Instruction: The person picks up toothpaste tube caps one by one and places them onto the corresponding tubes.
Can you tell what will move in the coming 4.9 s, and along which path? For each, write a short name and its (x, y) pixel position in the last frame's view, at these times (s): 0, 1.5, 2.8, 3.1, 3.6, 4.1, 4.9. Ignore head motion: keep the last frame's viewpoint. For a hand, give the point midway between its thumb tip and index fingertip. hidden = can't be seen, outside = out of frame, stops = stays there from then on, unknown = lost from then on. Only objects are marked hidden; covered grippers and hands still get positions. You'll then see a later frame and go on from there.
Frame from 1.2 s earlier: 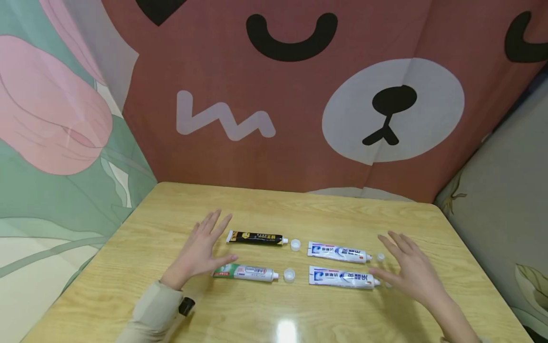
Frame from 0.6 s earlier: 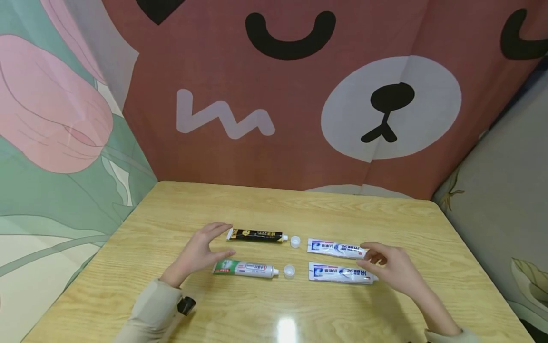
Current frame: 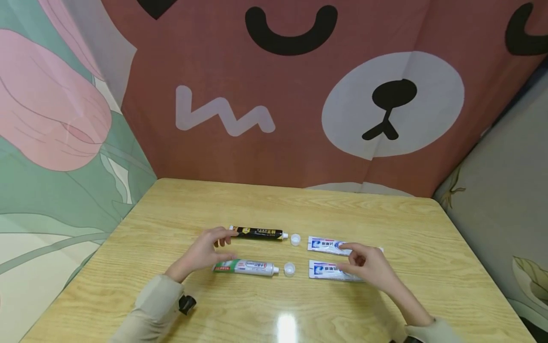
left hand: (240, 247) (247, 259) (250, 267) stops
right hand: (340, 259) (304, 262) (289, 269) stops

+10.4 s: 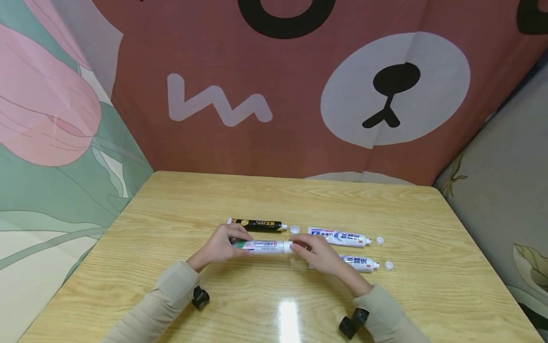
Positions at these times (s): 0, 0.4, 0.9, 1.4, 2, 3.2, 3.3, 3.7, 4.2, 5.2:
white toothpaste cap: (288, 247) (288, 246) (287, 246) (288, 247) (289, 248) (289, 249) (289, 248) (289, 252) (287, 256) (287, 259)
right hand: (292, 248) (291, 251) (291, 248) (290, 251) (289, 252) (289, 253) (289, 253) (290, 257) (288, 261) (296, 249)

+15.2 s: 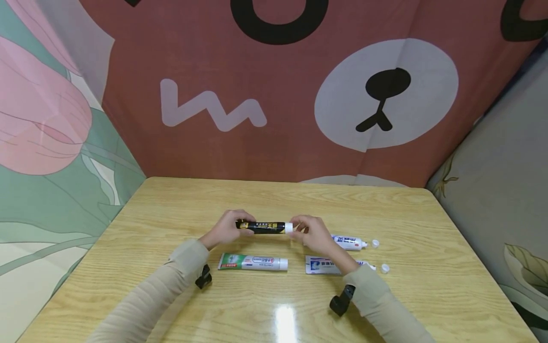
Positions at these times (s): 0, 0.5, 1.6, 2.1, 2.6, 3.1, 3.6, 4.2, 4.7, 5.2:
left hand: (258, 228) (257, 228) (259, 227) (258, 228) (257, 231) (257, 234) (257, 234) (259, 229) (264, 229) (272, 232)
right hand: (291, 229) (289, 228) (291, 230) (290, 231) (291, 233) (291, 237) (292, 238) (298, 235) (307, 237) (317, 240)

